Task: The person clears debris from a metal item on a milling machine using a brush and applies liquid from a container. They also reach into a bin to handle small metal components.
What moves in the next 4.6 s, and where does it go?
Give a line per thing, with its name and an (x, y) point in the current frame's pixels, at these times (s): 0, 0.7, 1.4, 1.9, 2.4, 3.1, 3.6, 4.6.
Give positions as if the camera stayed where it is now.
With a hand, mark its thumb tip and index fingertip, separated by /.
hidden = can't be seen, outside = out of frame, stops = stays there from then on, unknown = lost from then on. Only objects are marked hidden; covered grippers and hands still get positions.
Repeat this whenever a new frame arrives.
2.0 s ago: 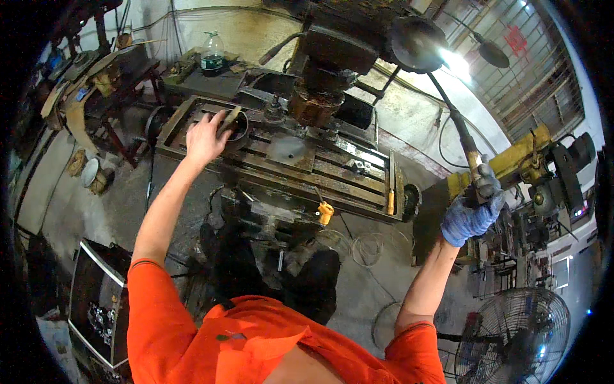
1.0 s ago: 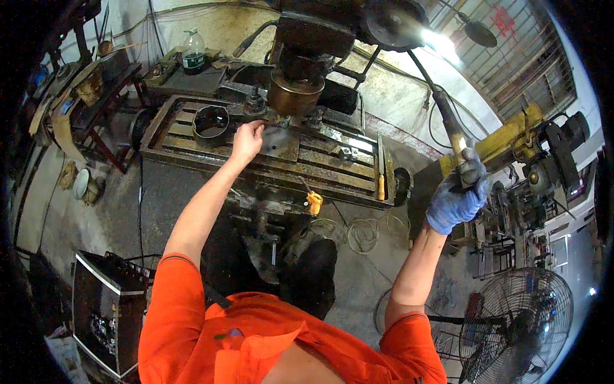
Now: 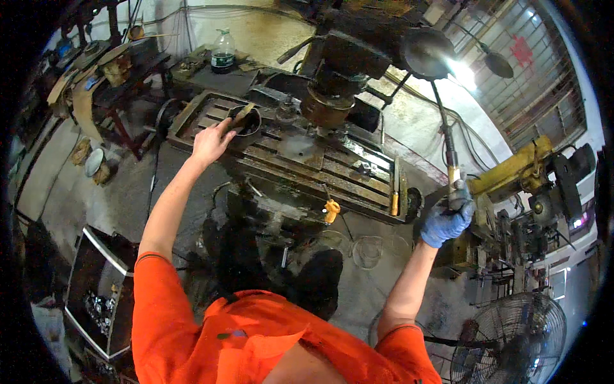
milling machine feed lever: (449, 146) (480, 128) (507, 112) (514, 98) stops
yellow air gun with long metal nozzle: (331, 208) (331, 208) (331, 208) (331, 208) (379, 193) (318, 191) (354, 199) (333, 210)
small shiny metal part: hidden (90, 288) (82, 275) (125, 192) (178, 175) (241, 178) (304, 141) (313, 131)
left hand: (232, 133)/(228, 120) (95, 295)/(90, 288) (77, 269)/(76, 265) (117, 186)/(119, 179) (175, 162)/(180, 166) (244, 166)/(245, 168) (310, 146)/(303, 141) (310, 136)/(305, 128)
right hand: (472, 203)/(458, 202) (486, 174)/(492, 173) (545, 138)/(546, 128) (347, 219)/(345, 217) (356, 209)/(360, 206) (321, 210)/(335, 214) (356, 219)/(360, 223) (385, 219)/(388, 215)

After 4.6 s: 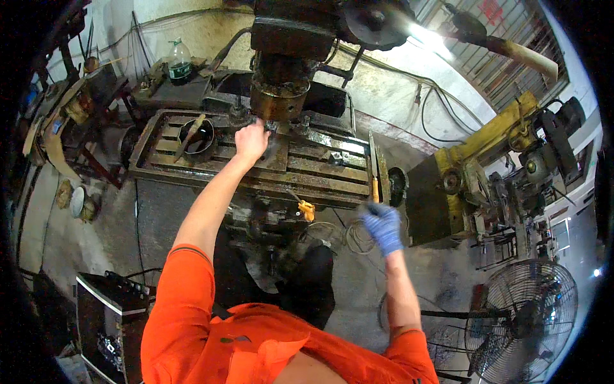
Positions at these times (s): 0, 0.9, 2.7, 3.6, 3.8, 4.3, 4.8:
milling machine feed lever: (493, 43) (439, 107) (430, 121) (496, 71) (497, 50) stops
yellow air gun with long metal nozzle: (305, 207) (305, 207) (305, 207) (305, 207) (305, 207) (330, 177) (290, 166)
small shiny metal part: hidden hidden (62, 291) (135, 194) (128, 197) (124, 205) (138, 207)
left hand: (267, 134)/(260, 126) (267, 134)/(258, 129) (59, 297)/(58, 289) (127, 189)/(127, 190) (121, 191)/(121, 193) (117, 200)/(119, 205) (133, 201)/(133, 205)
right hand: (363, 209)/(366, 203) (494, 174)/(471, 165) (464, 166)/(454, 158) (546, 121)/(529, 100) (357, 199)/(354, 202) (304, 199)/(316, 187) (295, 175)/(311, 176)

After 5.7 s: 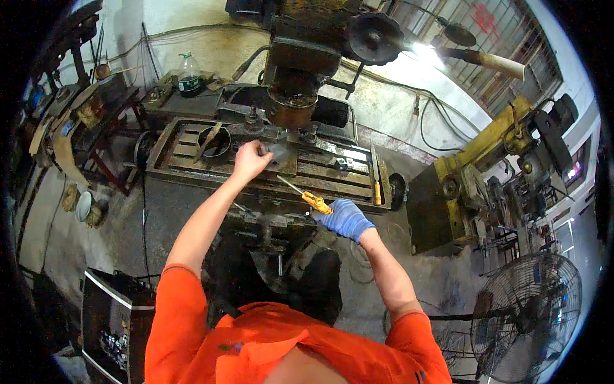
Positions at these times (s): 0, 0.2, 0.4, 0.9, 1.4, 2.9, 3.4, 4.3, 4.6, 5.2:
wooden-handled brush: (208, 140) (208, 140) (208, 140) (208, 140) (208, 140) (257, 139) (270, 139) (275, 158) (275, 155) (274, 149)
milling machine feed lever: (472, 57) (472, 57) (472, 57) (472, 57) (465, 52) (430, 112) (428, 117) (417, 126) (420, 128) (430, 115)
yellow air gun with long metal nozzle: (312, 200) (317, 195) (324, 186) (314, 208) stops
small shiny metal part: (263, 150) (275, 148) (274, 148) (279, 138) (280, 137) hidden hidden hidden hidden hidden
left hand: (271, 156)/(261, 154) (279, 155)/(272, 150) (275, 155)/(273, 148) (280, 144)/(274, 137) (279, 143)/(274, 133) (241, 142)/(241, 141) (260, 144)/(260, 140) (257, 165)/(260, 162) (256, 160)/(259, 158) (256, 153)/(258, 153)
right hand: (314, 217)/(332, 219) (321, 210)/(339, 215) (326, 204)/(335, 208) (313, 219)/(319, 215) (526, 89)/(515, 68) (474, 159)/(457, 152) (470, 166)/(453, 170) (444, 175)/(430, 181) (447, 173)/(436, 165) (464, 158)/(458, 146)

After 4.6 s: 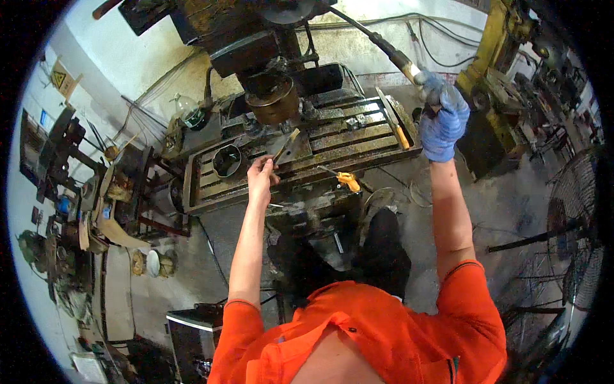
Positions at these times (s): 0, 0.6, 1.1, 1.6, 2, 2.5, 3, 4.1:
wooden-handled brush: (285, 147) (281, 142) (282, 134) (264, 142) (214, 161) (217, 166) stops
milling machine feed lever: (393, 55) (398, 36) (427, 18) outside outside outside stops
yellow air gun with long metal nozzle: (346, 180) (346, 180) (346, 180) (346, 180) (346, 180) (357, 153) (297, 137) (294, 256)
left hand: (269, 160)/(272, 157) (267, 153)/(270, 152) (270, 147)/(271, 145) (252, 157)/(253, 153) (213, 174)/(210, 168) (198, 203)/(194, 201) (202, 248)/(197, 245) (217, 363)/(211, 368)
right hand: (444, 90)/(429, 86) (452, 65)/(440, 55) (449, 5)/(446, 1) unknown

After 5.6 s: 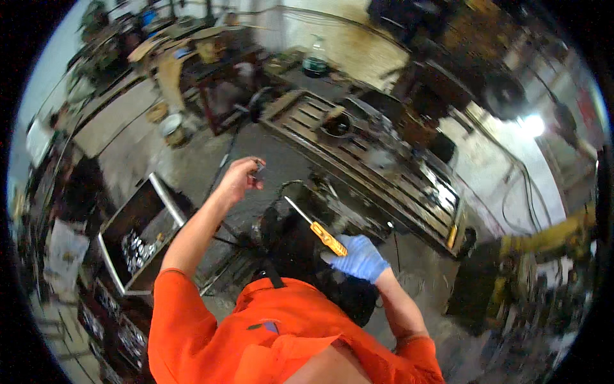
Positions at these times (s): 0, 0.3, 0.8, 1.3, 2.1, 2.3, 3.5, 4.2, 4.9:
milling machine feed lever: (579, 146) (579, 146) (579, 146) (579, 146) (545, 162) (532, 169) (530, 171) (528, 176) (525, 197)
yellow air gun with long metal nozzle: (323, 234) (352, 234) (405, 207) (395, 226) stops
small shiny metal part: (258, 172) (324, 188) (383, 157) (391, 152) (390, 146) (393, 148) (390, 147) (390, 147) hidden
left hand: (254, 166)/(260, 164) (323, 183)/(323, 185) (379, 158)/(382, 153) (387, 157)/(389, 151) (391, 153)/(385, 142) (390, 152)/(384, 142) (390, 151)/(381, 146) (387, 150)/(382, 141) (152, 204)/(149, 197)
right hand: (325, 256)/(338, 252) (351, 252)/(361, 259) (399, 220)/(404, 217) (401, 241)/(405, 241) (582, 223)/(580, 202) (557, 244)/(549, 226) (553, 232)/(543, 218) (546, 236)/(534, 226) (521, 224)/(530, 228)

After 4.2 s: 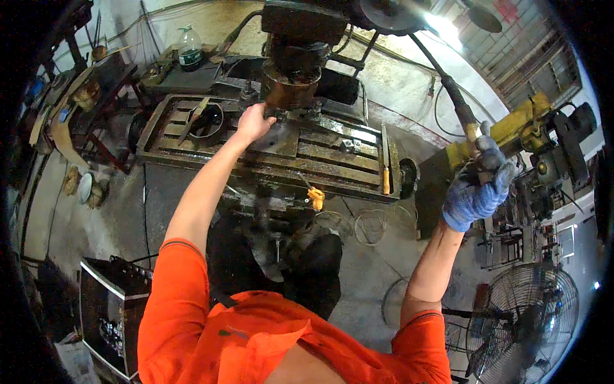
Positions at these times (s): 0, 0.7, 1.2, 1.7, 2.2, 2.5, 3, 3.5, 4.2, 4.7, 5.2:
milling machine feed lever: (459, 103) (461, 116) (446, 113) (452, 115) (461, 103) (472, 88) (516, 42) stops
yellow air gun with long metal nozzle: (315, 196) (315, 196) (315, 196) (315, 196) (315, 196) (315, 196) (315, 196) (319, 188) (237, 201) (195, 224) (319, 157)
small shiny metal part: hidden hidden hidden hidden (77, 288) (99, 172) (133, 159) (123, 182) (138, 200) (156, 197) (269, 127)
left hand: (274, 120)/(265, 112) (96, 292)/(91, 286) (119, 337)/(110, 333) (119, 332)/(111, 332) (71, 287)/(73, 284) (91, 185)/(96, 177) (125, 160)/(130, 157) (113, 182)/(116, 181) (129, 198)/(134, 197) (150, 192)/(155, 191) (267, 133)/(266, 127)
right hand: (507, 171)/(485, 160) (464, 150)/(477, 152) (455, 149)/(467, 148) (482, 164)/(476, 154) (512, 166)/(491, 150) (534, 145)/(516, 129) (449, 154)/(449, 150) (309, 201)/(317, 196) (249, 219)/(271, 212) (212, 240)/(235, 232) (320, 177)/(333, 181)

